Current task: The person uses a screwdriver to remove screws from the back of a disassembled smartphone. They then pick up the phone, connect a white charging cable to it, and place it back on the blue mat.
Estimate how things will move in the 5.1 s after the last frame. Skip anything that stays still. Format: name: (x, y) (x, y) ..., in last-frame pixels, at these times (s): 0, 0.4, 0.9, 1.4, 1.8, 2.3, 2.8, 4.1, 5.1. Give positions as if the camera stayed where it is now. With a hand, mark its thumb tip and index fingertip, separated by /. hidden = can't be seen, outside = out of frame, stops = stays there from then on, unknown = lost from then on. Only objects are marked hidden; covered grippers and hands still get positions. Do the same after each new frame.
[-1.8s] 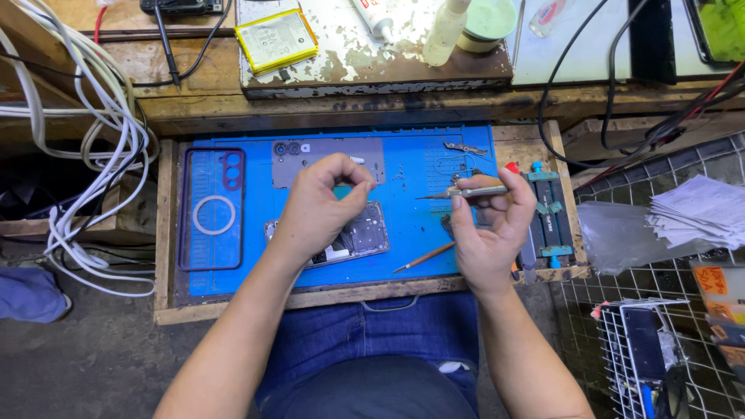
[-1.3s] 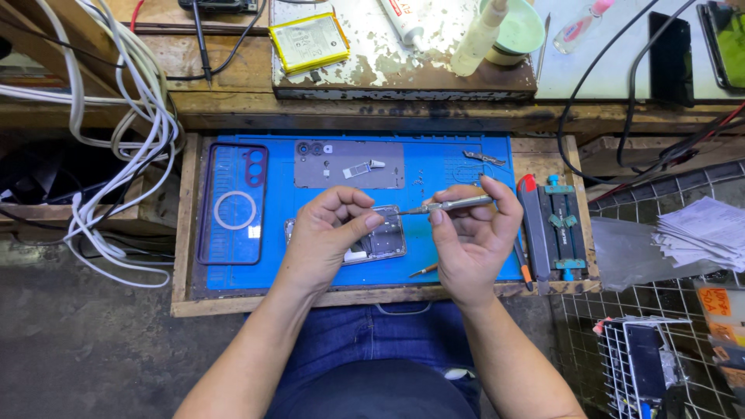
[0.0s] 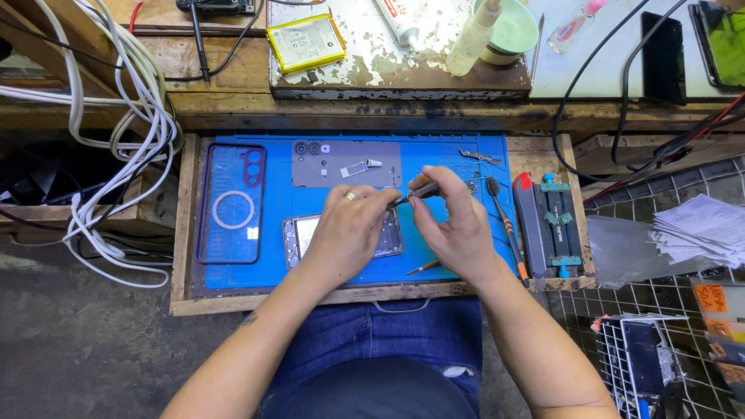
silver precision screwdriver: (417, 193) (414, 193) (409, 194) (402, 201) (398, 204) (397, 204) (395, 205) (494, 176) (507, 184)
left hand: (384, 213)/(396, 193) (378, 220)/(396, 192) (382, 222)/(393, 195) (364, 253)/(361, 209) (352, 267)/(343, 214) (351, 265)/(341, 210) (353, 266)/(342, 213) (426, 188)/(419, 192) (436, 200)/(434, 202)
right hand: (411, 202)/(428, 167) (410, 202)/(418, 172) (403, 203)/(409, 180) (397, 211)/(408, 198) (396, 202)/(419, 195) (399, 201)/(422, 196) (398, 209)/(413, 197) (478, 181)/(517, 155) (494, 187)/(545, 169)

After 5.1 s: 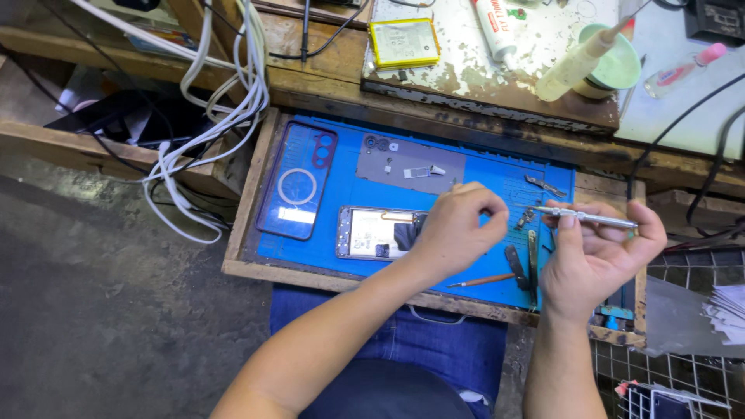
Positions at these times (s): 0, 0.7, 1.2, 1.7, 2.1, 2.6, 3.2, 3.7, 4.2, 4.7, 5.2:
silver precision screwdriver: (582, 216) (557, 234) (545, 230) (492, 216) (476, 222) (473, 225) (468, 227) (462, 227) (463, 229) (510, 201) (561, 207)
left hand: (503, 217)/(500, 218) (472, 214)/(479, 223) (469, 214)/(474, 226) (450, 229)/(456, 223) (430, 239)/(454, 229) (430, 241)/(455, 228) (411, 262)/(418, 206) (405, 263)/(409, 205) (405, 263)/(412, 209) (411, 263)/(415, 209) (489, 211)/(482, 215)
right hand: (567, 216)/(627, 209) (539, 238)/(610, 225) (523, 235)/(592, 216) (484, 223)/(511, 190) (471, 231)/(488, 202) (468, 233)/(477, 219) (467, 231)/(484, 224) (464, 229)/(481, 224) (467, 226)/(492, 228) (512, 215)/(507, 196) (547, 216)/(595, 183)

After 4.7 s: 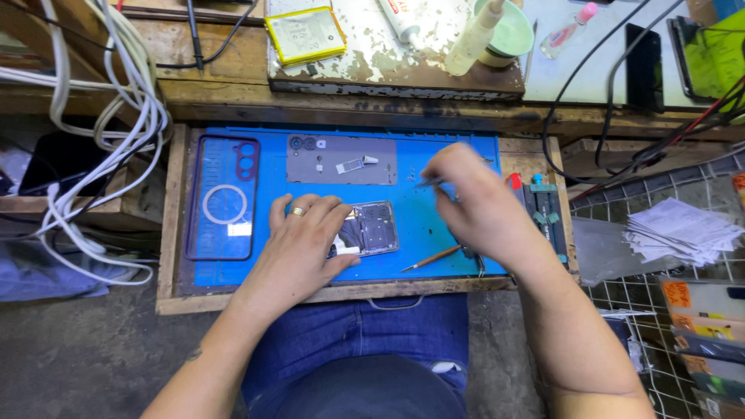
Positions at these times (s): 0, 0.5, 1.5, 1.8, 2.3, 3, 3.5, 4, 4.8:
silver precision screwdriver: (435, 182) (486, 176) (468, 198) (460, 203) (451, 218) (447, 218) (450, 220) (444, 224) (423, 235)
left hand: (356, 261)/(348, 207) (422, 193)/(417, 197) (409, 220)/(405, 222) (402, 223)/(398, 226) (404, 237)/(400, 234) (401, 246)/(398, 238) (401, 248)/(396, 241) (402, 244)/(399, 240) (382, 253)/(395, 238)
right hand: (441, 195)/(431, 177) (476, 187)/(511, 148) (460, 205)/(514, 169) (450, 211)/(501, 173) (438, 229)/(481, 191) (435, 226)/(476, 184) (437, 229)/(473, 187) (431, 235)/(465, 194) (412, 243)/(436, 212)

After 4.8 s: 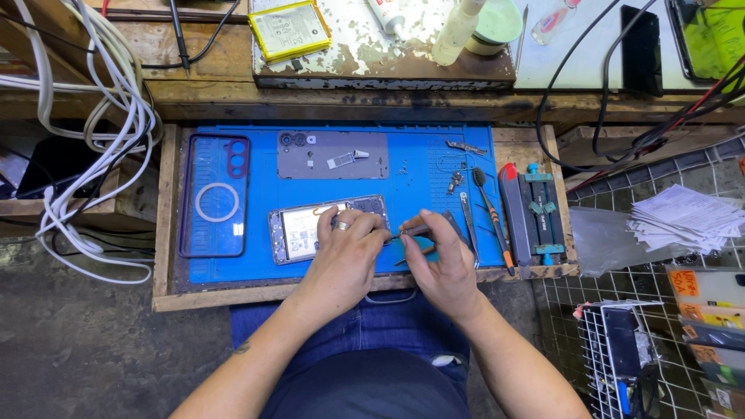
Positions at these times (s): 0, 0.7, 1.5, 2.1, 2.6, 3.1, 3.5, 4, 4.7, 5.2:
silver precision screwdriver: (413, 232) (401, 234) (392, 240) (393, 240) (393, 241) (471, 202) (477, 213) (485, 204) (432, 197) (414, 185)
left hand: (374, 251)/(387, 236) (337, 254)/(332, 227) (329, 261)/(315, 217) (330, 259)/(313, 212) (330, 259)/(315, 211) (380, 212)/(378, 205) (407, 184)/(405, 191) (407, 212)/(395, 212) (373, 218)/(371, 217) (372, 212)/(371, 215)
right hand: (403, 240)/(424, 208) (398, 246)/(397, 228) (394, 247)/(398, 229) (396, 240)/(419, 235) (393, 243)/(412, 234) (475, 207)/(482, 197) (476, 217)/(484, 209) (476, 210)/(524, 179) (421, 207)/(460, 164) (406, 199)/(430, 146)

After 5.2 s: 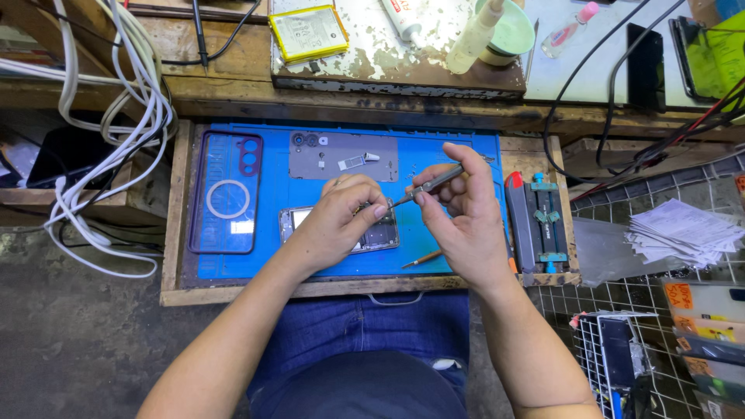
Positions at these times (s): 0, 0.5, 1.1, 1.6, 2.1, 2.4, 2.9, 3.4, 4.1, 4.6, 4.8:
silver precision screwdriver: (428, 185) (425, 178) (402, 185) (400, 189) (402, 187) (403, 186) (402, 186) (392, 186) stops
left hand: (384, 211)/(382, 214) (384, 208)/(383, 206) (362, 210)/(380, 199) (361, 211)/(380, 197) (358, 208)/(371, 195) (356, 208)/(365, 196) (355, 214)/(364, 201) (359, 238)/(356, 201) (361, 256)/(353, 196) stops
right hand: (419, 199)/(446, 147) (412, 189)/(441, 139) (394, 192)/(407, 154) (392, 195)/(401, 165) (393, 194)/(404, 162) (395, 195)/(406, 162) (394, 194)/(405, 163) (386, 192)/(398, 179) (378, 188)/(406, 187) (385, 191)/(405, 184) (381, 191)/(399, 185)

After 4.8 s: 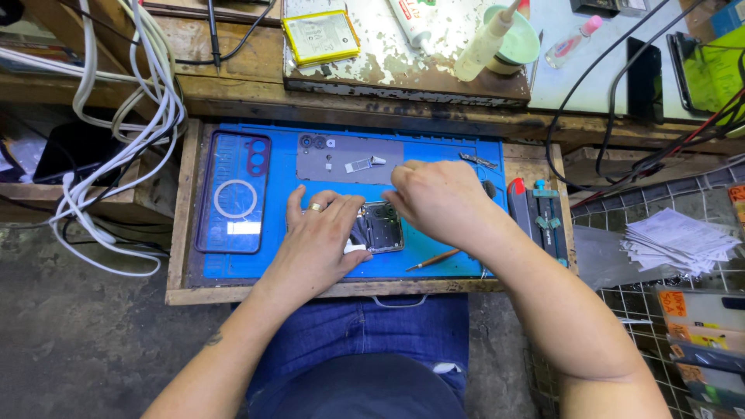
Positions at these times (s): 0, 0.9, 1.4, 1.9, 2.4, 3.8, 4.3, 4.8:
silver precision screwdriver: (396, 192) (482, 160) (500, 196) (480, 194) (462, 200) (420, 205) (415, 209) (415, 209)
left hand: (366, 260)/(360, 199) (375, 223)/(378, 203) (430, 185)/(427, 190) (420, 206)/(415, 204) (400, 212)/(396, 214) (370, 229)/(392, 221) (369, 232)/(393, 219) (370, 233)/(371, 203)
right hand: (390, 196)/(407, 190) (479, 165)/(486, 149) (501, 200)/(511, 194) (470, 201)/(514, 173) (450, 206)/(494, 174) (413, 213)/(433, 178) (409, 216)/(424, 186) (409, 218)/(423, 188)

